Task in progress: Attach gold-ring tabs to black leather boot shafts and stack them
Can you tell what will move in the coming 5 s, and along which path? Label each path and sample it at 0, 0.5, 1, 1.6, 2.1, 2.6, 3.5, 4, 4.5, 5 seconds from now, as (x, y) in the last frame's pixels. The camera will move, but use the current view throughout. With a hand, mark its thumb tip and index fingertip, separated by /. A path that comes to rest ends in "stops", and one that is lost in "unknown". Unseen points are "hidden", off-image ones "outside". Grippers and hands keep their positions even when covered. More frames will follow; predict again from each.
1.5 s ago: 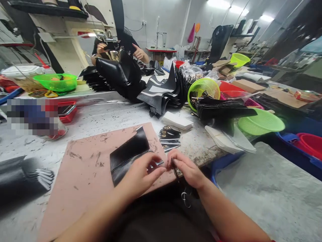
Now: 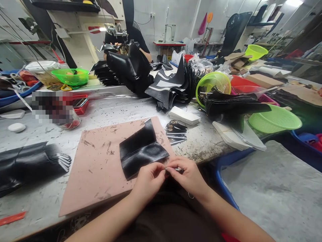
black leather boot shaft piece: (140, 149) (140, 149) (140, 149) (140, 149) (140, 149) (140, 149) (140, 149) (140, 149) (136, 158) (142, 153)
black tab with gold ring: (174, 169) (176, 172) (158, 180) (157, 158) (158, 160) (158, 160) (150, 160) (153, 163) stops
large black leather boot panel: hidden hidden hidden hidden hidden hidden hidden (238, 109) (202, 146) (145, 206)
left hand: (166, 171)/(168, 174) (170, 171)/(168, 173) (157, 165)/(156, 164) (157, 155)/(156, 156) (155, 157)/(157, 160) (156, 158)/(158, 161) (150, 161)/(149, 156) (132, 168)/(136, 165) (118, 181)/(126, 178) (112, 212)/(124, 203)
right hand: (169, 167)/(166, 171) (172, 167)/(168, 170) (177, 192)/(174, 188) (182, 147)/(178, 149) (180, 154)/(177, 155) (177, 162)/(166, 158) (189, 141)/(180, 138) (231, 110)/(229, 109) unknown

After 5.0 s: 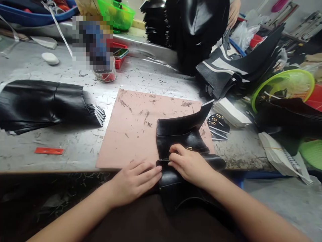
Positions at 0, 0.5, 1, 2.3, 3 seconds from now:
large black leather boot panel: (186, 187) (185, 185) (183, 182) (198, 173) (200, 168)
left hand: (150, 180)/(161, 175) (153, 180)/(162, 174) (156, 180)/(163, 175) (185, 167)/(187, 162) (193, 156)/(200, 150)
right hand: (170, 162)/(170, 162) (169, 160)/(171, 161) (187, 159)/(190, 162) (209, 150)/(213, 153) (210, 147)/(212, 150)

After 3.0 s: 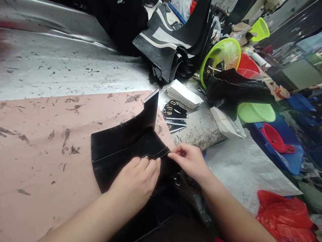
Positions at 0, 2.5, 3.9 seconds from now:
right hand: (169, 153)/(173, 155) (79, 198)/(74, 181) outside/(93, 241)

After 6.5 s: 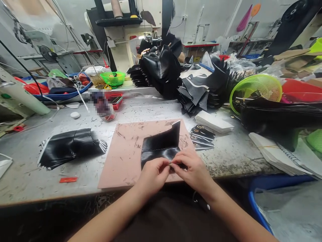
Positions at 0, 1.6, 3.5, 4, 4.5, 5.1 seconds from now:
black tab with gold ring: (179, 165) (177, 157) (173, 166) (172, 167) (172, 166) (177, 161)
left hand: (170, 166)/(174, 169) (172, 156)/(172, 158) (169, 166)/(170, 166) (169, 166)/(170, 167) (169, 164)/(170, 165) (175, 158)/(173, 162)
right hand: (173, 162)/(173, 165) (207, 155)/(205, 156) unknown

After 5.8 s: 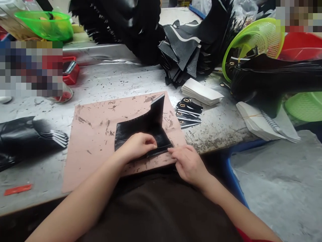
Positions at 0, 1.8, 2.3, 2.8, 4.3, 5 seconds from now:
black tab with gold ring: (157, 149) (148, 153) stops
large black leather boot panel: hidden hidden hidden (200, 207) (132, 190) (133, 190)
left hand: (156, 146)/(155, 149) (130, 166)/(133, 156) (135, 184)/(133, 158) (115, 164)/(126, 157) (108, 188)/(118, 182) (110, 189)/(118, 182)

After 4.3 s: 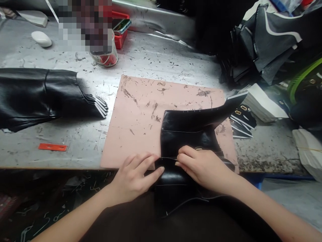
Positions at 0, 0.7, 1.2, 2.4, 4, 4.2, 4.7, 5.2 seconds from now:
large black leather boot panel: (184, 185) (183, 184) (183, 185) (185, 186) (204, 178) (200, 170) (201, 170) (208, 167)
left hand: (153, 172)/(163, 169) (153, 174)/(162, 170) (154, 179)/(162, 171) (156, 175)/(160, 170) (183, 166)/(193, 156) (181, 158)/(194, 152) (186, 157)/(205, 152) (186, 153)/(204, 150)
right hand: (177, 161)/(181, 164) (178, 162)/(182, 165) (178, 161)/(181, 164) (181, 164)/(184, 166) (222, 159)/(218, 158) (224, 161)/(218, 160) (222, 152)/(221, 156) (233, 154)/(237, 160)

